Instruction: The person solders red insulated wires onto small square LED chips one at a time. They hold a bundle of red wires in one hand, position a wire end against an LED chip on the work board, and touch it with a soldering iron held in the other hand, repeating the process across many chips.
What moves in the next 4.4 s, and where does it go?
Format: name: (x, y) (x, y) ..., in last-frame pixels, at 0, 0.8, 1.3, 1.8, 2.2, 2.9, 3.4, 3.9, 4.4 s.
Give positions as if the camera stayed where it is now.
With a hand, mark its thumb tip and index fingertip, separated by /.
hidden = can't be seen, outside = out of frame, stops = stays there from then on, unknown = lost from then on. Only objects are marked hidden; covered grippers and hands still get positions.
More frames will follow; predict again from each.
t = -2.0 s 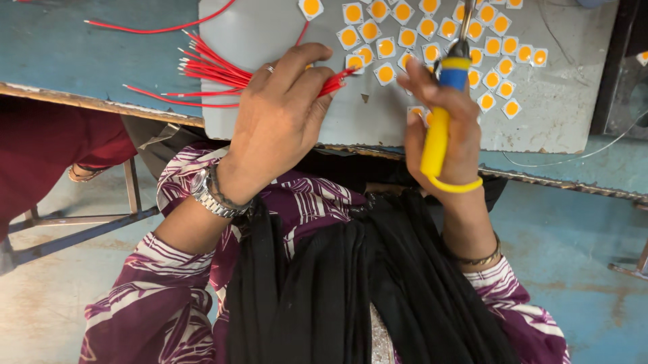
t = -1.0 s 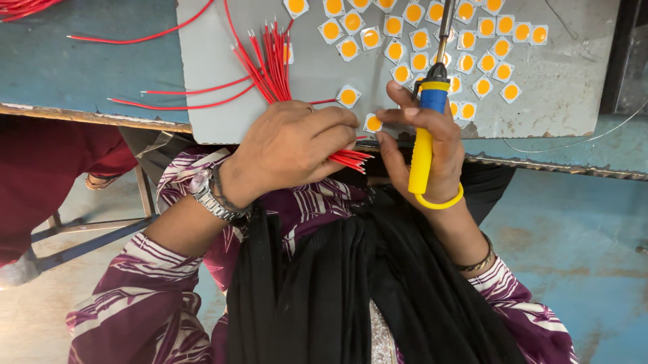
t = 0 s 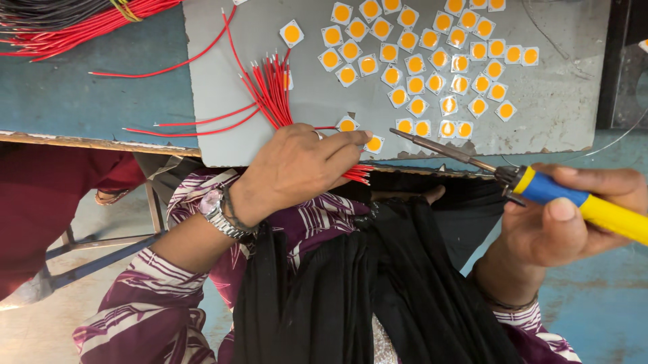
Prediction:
yellow and blue soldering iron: (545, 189) (488, 187) (498, 187) (481, 187) (518, 183) (470, 184) (480, 182) (468, 177) (476, 166)
right hand: (571, 194)/(583, 176) (502, 190)/(509, 177) (518, 191)/(529, 174) (484, 187)/(500, 176) (534, 191)/(547, 174) (479, 191)/(493, 175) (481, 186)/(496, 169) (466, 179)/(483, 162) (480, 166)/(494, 149)

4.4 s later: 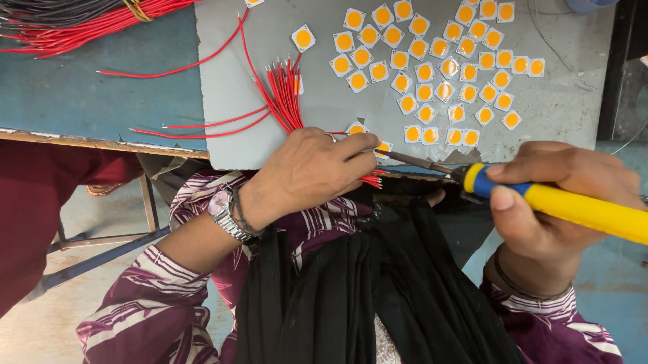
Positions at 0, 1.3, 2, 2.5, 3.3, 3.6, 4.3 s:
yellow and blue soldering iron: (492, 183) (523, 189) (407, 73) (448, 109) (440, 115) (441, 117) (449, 115)
handful of red wires: (301, 134) (299, 133) (211, 113) (240, 114) (313, 140) (320, 137) (319, 140)
square yellow LED chip: (296, 85) (296, 85) (181, 78) stops
square yellow LED chip: (303, 38) (303, 38) (155, 34) (161, 42) stops
square yellow LED chip: (383, 149) (382, 149) (293, 71) (314, 115) stops
square yellow LED chip: (413, 134) (413, 134) (397, 136) (385, 138) (392, 145) stops
left hand: (362, 175)/(359, 159) (359, 176)/(362, 157) (278, 113)/(270, 99) (308, 107)/(298, 102) (362, 165)/(367, 149) (372, 158)/(377, 143) (371, 164)/(366, 149)
right hand: (497, 184)/(508, 167) (534, 197)/(546, 173) (382, 116)/(375, 94) (393, 146)/(416, 125) (400, 157)/(420, 138) (405, 156)/(423, 136) (403, 160)/(430, 132)

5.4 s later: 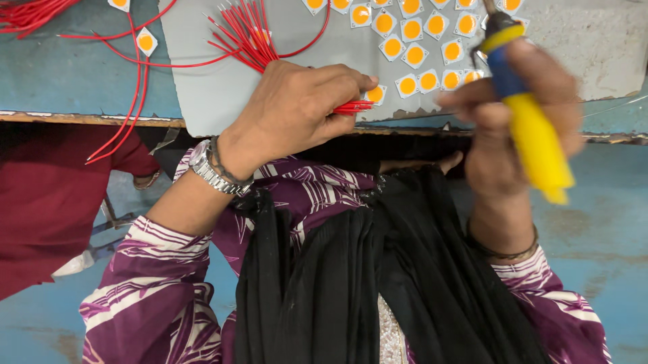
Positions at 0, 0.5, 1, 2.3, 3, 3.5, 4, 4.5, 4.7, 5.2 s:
yellow and blue soldering iron: (509, 66) (624, 140) (521, 129) (503, 118) (507, 122) (537, 116) (513, 112) (532, 110) (584, 95) (483, 81)
handful of red wires: (280, 73) (282, 74) (344, 103) (347, 104) (349, 104) (304, 89) (306, 88) (304, 89) (297, 87) (228, 71)
square yellow LED chip: (375, 95) (378, 93) (383, 88) (383, 86) (383, 86) (382, 86) (386, 84) (384, 86) (382, 85) (338, 18)
left hand: (352, 115)/(361, 92) (352, 111)/(366, 89) (347, 110)/(358, 91) (343, 107)/(356, 92) (346, 108)/(354, 93) (343, 109)/(358, 89) (345, 108)/(358, 88) (343, 109)/(358, 88) (344, 107)/(352, 89) (301, 60)/(295, 41)
right hand: (494, 116)/(518, 63) (647, 169)/(598, 131) (543, 135)/(536, 112) (515, 123)/(517, 109) (523, 134)/(523, 114) (555, 127)/(545, 108) (531, 124)/(531, 105) (562, 124)/(550, 107) (610, 125)/(589, 94) (447, 116)/(466, 80)

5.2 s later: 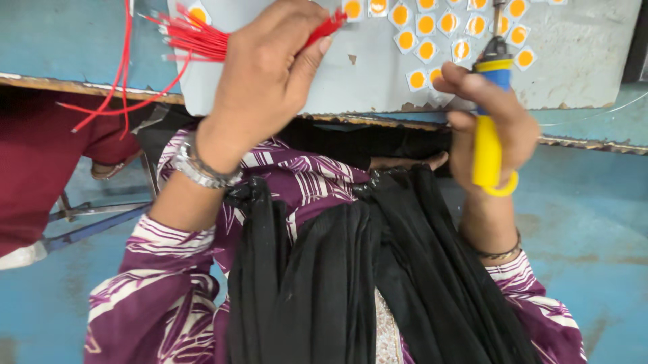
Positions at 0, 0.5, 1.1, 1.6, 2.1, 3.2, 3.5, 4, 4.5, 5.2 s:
yellow and blue soldering iron: (493, 81) (472, 54) (464, 54) (567, 105) (528, 150) (525, 138) (519, 139) (531, 141) (584, 124) outside
handful of red wires: (248, 45) (303, 53) (313, 51) (310, 42) (311, 52) (316, 59) (316, 58) (314, 57) (309, 52) (184, 48)
square yellow LED chip: (352, 9) (318, 4) (318, 4) (318, 4) (318, 4) (318, 4) (318, 4) (318, 4) (318, 4) hidden
square yellow LED chip: (416, 79) (401, 83) (398, 87) (394, 88) (397, 85) (399, 87) (398, 87) (397, 88) (395, 85) (296, 36)
left hand: (324, 43)/(321, 23) (364, 83)/(366, 65) (373, 108)/(373, 86) (365, 99)/(387, 75) (367, 100)/(384, 77) (365, 99)/(383, 80) (364, 101)/(381, 81) (364, 101)/(380, 80) (362, 102)/(375, 79) (268, 57)/(247, 40)
right hand: (456, 112)/(477, 79) (404, 91)/(450, 63) (411, 86)/(444, 62) (546, 143)/(588, 89) (542, 154)/(546, 141) (536, 133)/(540, 126) (522, 136)/(529, 127) (539, 135)/(541, 128) (600, 135)/(590, 109) (350, 30)/(355, 4)

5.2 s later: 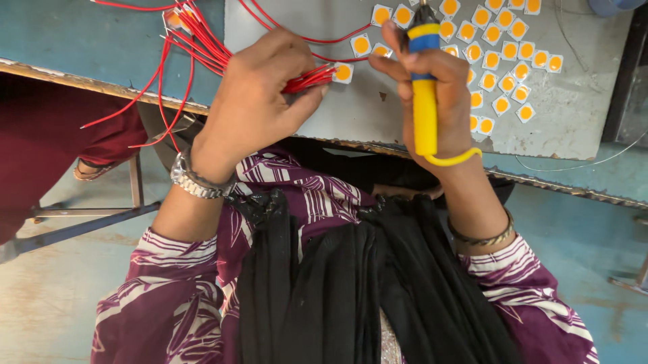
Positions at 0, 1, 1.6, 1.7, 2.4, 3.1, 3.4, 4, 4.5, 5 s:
yellow and blue soldering iron: (424, 45) (452, 83) (460, 85) (459, 83) (470, 101) (513, 130) (591, 186) (516, 175) (505, 175) (509, 175)
handful of red wires: (248, 73) (216, 62) (322, 72) (322, 75) (332, 87) stops
square yellow LED chip: (342, 73) (298, 17) (315, 5) stops
left hand: (320, 89)/(305, 73) (282, 49)/(266, 49) (380, 94)/(381, 77) (384, 102)/(386, 83) (378, 124)/(384, 105) (379, 126)/(397, 108) (380, 120)/(394, 108) stops
right hand: (399, 76)/(409, 57) (407, 101)/(435, 92) (408, 111)/(442, 96) (404, 114)/(441, 95) (415, 122)/(460, 112) (490, 144)/(528, 112) (605, 198)/(597, 173) (513, 173)/(518, 161) (498, 176)/(505, 156) (503, 175)/(510, 154)

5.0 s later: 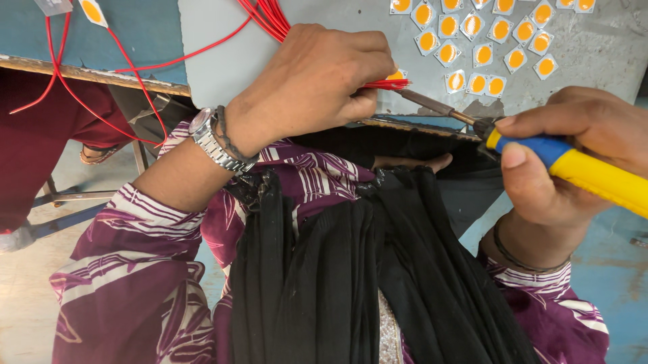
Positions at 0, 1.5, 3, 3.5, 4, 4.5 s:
handful of red wires: (307, 49) (310, 52) (323, 4) (534, 83) (495, 146) (509, 167)
square yellow LED chip: (397, 77) (396, 78) (410, 13) hidden hidden hidden
left hand: (365, 90)/(380, 71) (368, 92)/(372, 75) (400, 6)/(373, 17) (592, 139)/(612, 87) (402, 186)/(387, 107) (184, 96)/(48, 48)

